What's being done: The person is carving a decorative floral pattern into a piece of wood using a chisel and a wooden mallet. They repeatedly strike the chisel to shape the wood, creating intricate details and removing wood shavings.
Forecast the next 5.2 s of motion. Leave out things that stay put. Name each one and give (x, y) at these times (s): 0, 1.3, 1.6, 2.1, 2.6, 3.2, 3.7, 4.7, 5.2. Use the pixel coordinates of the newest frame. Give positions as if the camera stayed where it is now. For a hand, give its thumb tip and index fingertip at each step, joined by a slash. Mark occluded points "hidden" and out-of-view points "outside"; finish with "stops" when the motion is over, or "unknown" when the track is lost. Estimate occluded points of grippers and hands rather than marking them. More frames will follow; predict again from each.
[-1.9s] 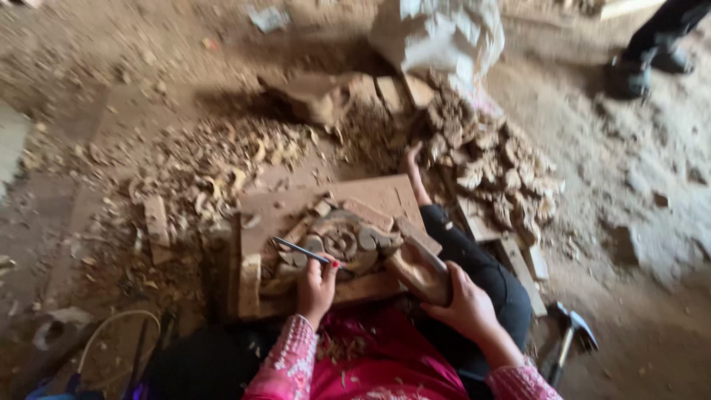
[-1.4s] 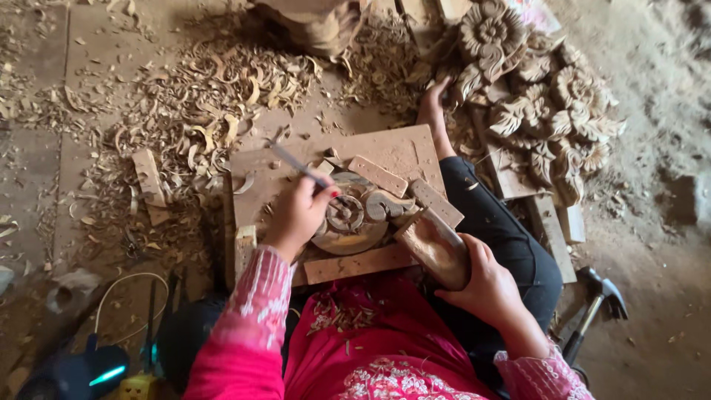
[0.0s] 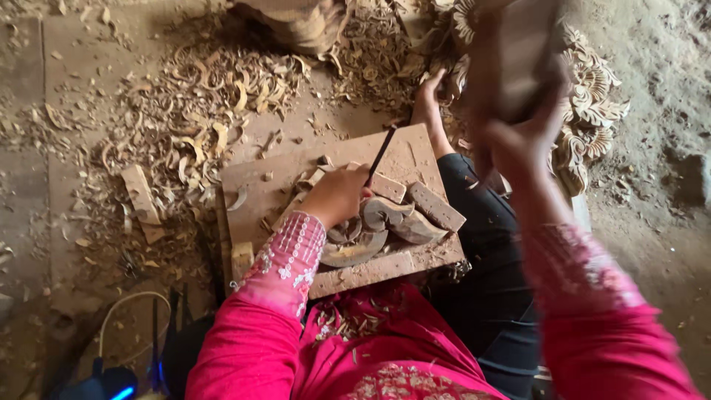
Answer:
thin metal chisel: (375, 163) (312, 236) (364, 229) (418, 251) (413, 252) (405, 253) (399, 250) (383, 246) (277, 255)
wooden block mallet: (513, 69) (537, 224) (554, 259) (562, 258) (563, 256) (564, 264) (597, 315) (488, 277) (425, 249)
left hand: (367, 191)/(365, 179) (319, 245)/(324, 245) (355, 236)/(373, 223) (440, 261)/(437, 256) (437, 256)/(425, 256) (427, 260)/(417, 261) (415, 252)/(409, 252) (428, 298)/(411, 284) (289, 246)/(285, 246)
right hand: (478, 124)/(542, 69) (520, 261)/(577, 218) (527, 286)/(591, 255) (535, 281)/(598, 249) (535, 281)/(597, 250) (530, 294)/(601, 242) (447, 321)/(490, 267) (467, 328)/(525, 255) (427, 288)/(437, 229)

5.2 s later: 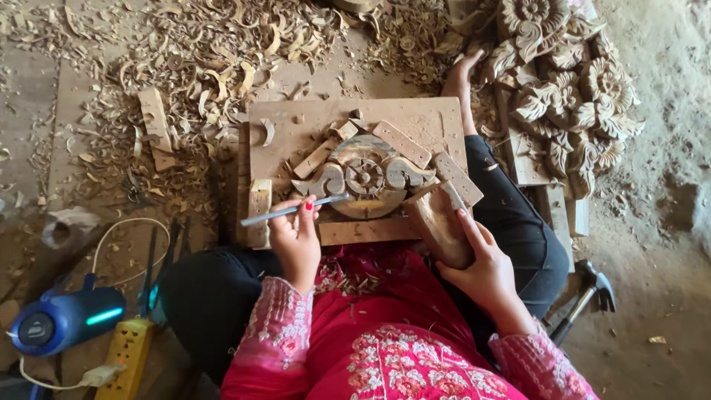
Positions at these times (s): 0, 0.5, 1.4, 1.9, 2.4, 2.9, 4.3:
thin metal chisel: (295, 209) (312, 217) (343, 229) (343, 211) (337, 223) (344, 209) (375, 229)
wooden block mallet: (444, 229) (443, 229) (346, 357) (354, 280) (324, 334) (348, 269) (486, 239)
left hand: (310, 202)/(305, 201) (325, 213)/(317, 209) (356, 212)/(347, 214) (354, 209)/(347, 208) (354, 207)/(346, 206) (350, 210)/(345, 204) (383, 228)/(384, 242)
right hand: (438, 267)/(461, 211) (438, 268)/(461, 213) outside/(346, 371) (362, 324)/(318, 281) (353, 383)/(310, 337) (362, 317)/(317, 280) (470, 276)/(509, 226)

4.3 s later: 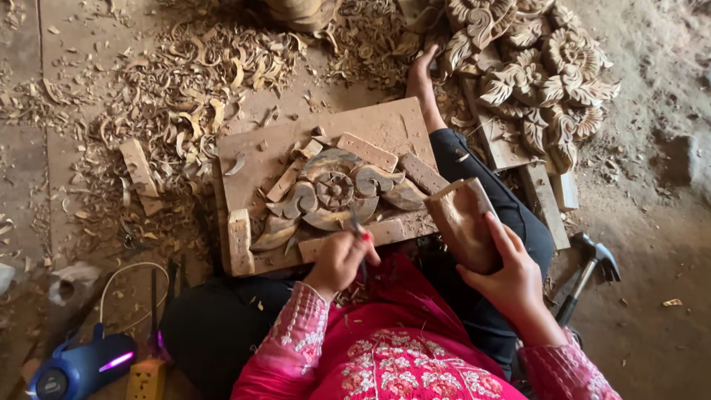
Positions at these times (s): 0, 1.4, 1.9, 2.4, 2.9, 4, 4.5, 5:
thin metal chisel: (359, 239) (275, 182) (299, 174) (291, 172) (288, 175) (291, 151) (308, 154) (308, 148)
wooden block mallet: (468, 230) (443, 225) (421, 153) (285, 91) (274, 99) (383, 109) (346, 77) (330, 16)
left hand: (365, 238)/(370, 250) (295, 179)/(284, 180) (307, 173)/(303, 179) (307, 172)/(301, 176) (310, 174)/(302, 180) (312, 158)/(304, 155) (323, 160)/(315, 161) (324, 163)/(317, 165)
right hand: (460, 269)/(487, 214) (439, 265)/(471, 205) (411, 210)/(472, 140) (306, 126)/(288, 40) (307, 144)/(270, 75) (408, 152)/(416, 68) (339, 104)/(313, 21) (339, 76)/(329, 16)

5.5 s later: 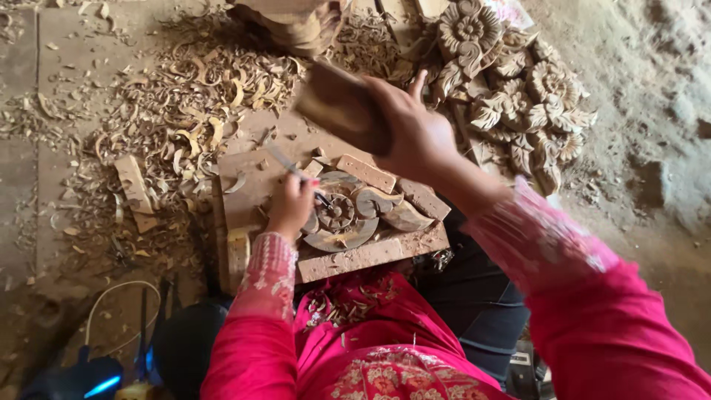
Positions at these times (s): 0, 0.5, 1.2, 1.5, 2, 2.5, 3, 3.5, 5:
thin metal chisel: (298, 173) (327, 208) (325, 170) (328, 164) (326, 170) (341, 156) (312, 202) (341, 199) (376, 182)
wooden block mallet: (350, 111) (428, 230) (426, 226) (436, 182) (451, 68) (386, 110) (523, 228) (510, 213) (523, 224)
left hand: (311, 180)/(314, 187) (341, 220)/(341, 224) (335, 183)/(331, 179) (337, 181)/(332, 179) (334, 188)/(329, 187) (342, 182)/(335, 176) (319, 204)/(319, 194) (319, 199)/(321, 195) (400, 165)/(408, 164)
right hand: (376, 154)/(369, 77) (438, 270)/(451, 208) (434, 266)/(448, 208) (431, 223)/(458, 169) (393, 111)/(440, 50) (405, 157)/(419, 84) (504, 260)/(561, 214) (493, 251)/(548, 208) (502, 252)/(559, 209)

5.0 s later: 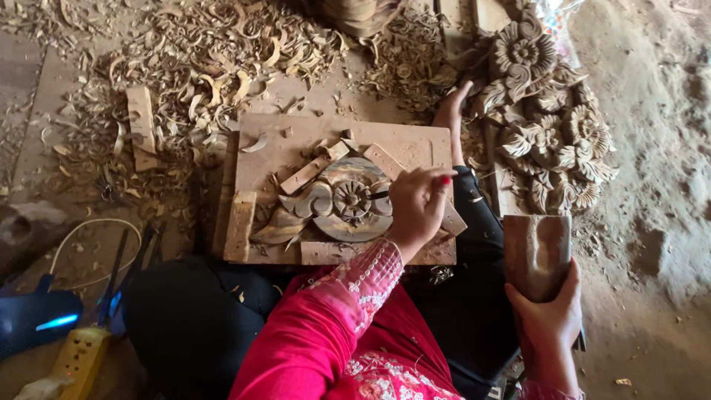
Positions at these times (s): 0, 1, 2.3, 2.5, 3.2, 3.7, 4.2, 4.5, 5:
thin metal chisel: (413, 186) (422, 183) (413, 189) (412, 200) (417, 205) (409, 206) (420, 204) (435, 252) (433, 246)
wooden block mallet: (538, 264) (591, 226) (484, 172) (529, 184) (602, 234) (485, 214) (544, 228) (526, 254) (538, 254)
left hand: (446, 176)/(450, 176) (436, 173)/(442, 182) (430, 168)/(434, 177) (463, 206)/(453, 209) (457, 206)/(441, 219) (436, 192)/(433, 208) (444, 201)/(437, 210) (452, 265)/(442, 258) (445, 247)/(429, 251)
right hand: (509, 286)/(578, 260) (549, 279)/(660, 213) (480, 230)/(522, 128) (505, 233)/(574, 149) (558, 287)/(679, 208) (494, 281)/(547, 194) (491, 283)/(559, 205) (500, 294)/(568, 227) (508, 298)/(589, 231)

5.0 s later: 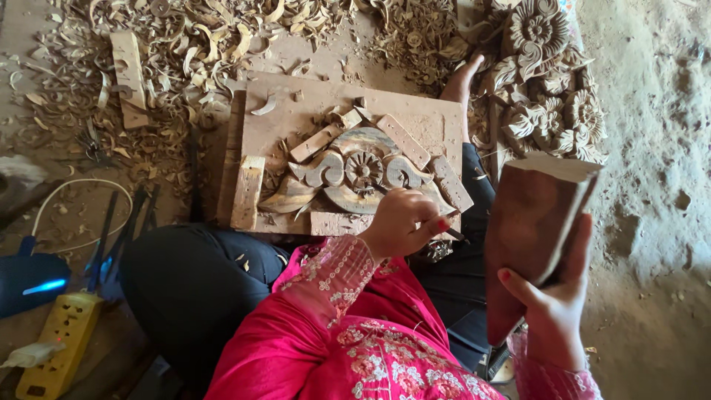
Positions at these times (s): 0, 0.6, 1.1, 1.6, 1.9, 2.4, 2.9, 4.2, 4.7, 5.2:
thin metal chisel: (431, 223) (413, 203) (415, 238) (295, 181) (311, 186) (334, 178) hidden (353, 181) (358, 171) hidden
wooden block mallet: (534, 236) (531, 252) (510, 229) (435, 219) (433, 220) (519, 169) (413, 139) (492, 187) (466, 130) (458, 198)
left hand: (445, 225)/(425, 228) (428, 199)/(412, 211) (434, 293)/(413, 268) (307, 179)/(302, 175) (326, 179)/(320, 175) (346, 175)/(342, 174) (337, 183)/(335, 169) (365, 178)/(354, 182) (362, 175)/(357, 170) (352, 187)/(352, 178)
right hand: (503, 276)/(584, 214) (455, 288)/(509, 224) (476, 280)/(554, 218) (426, 260)/(462, 205) (425, 262)/(462, 204) (473, 226)/(559, 157) (397, 158)/(377, 149) (480, 239)/(549, 177) (452, 176)/(516, 144) (441, 213)/(446, 228)

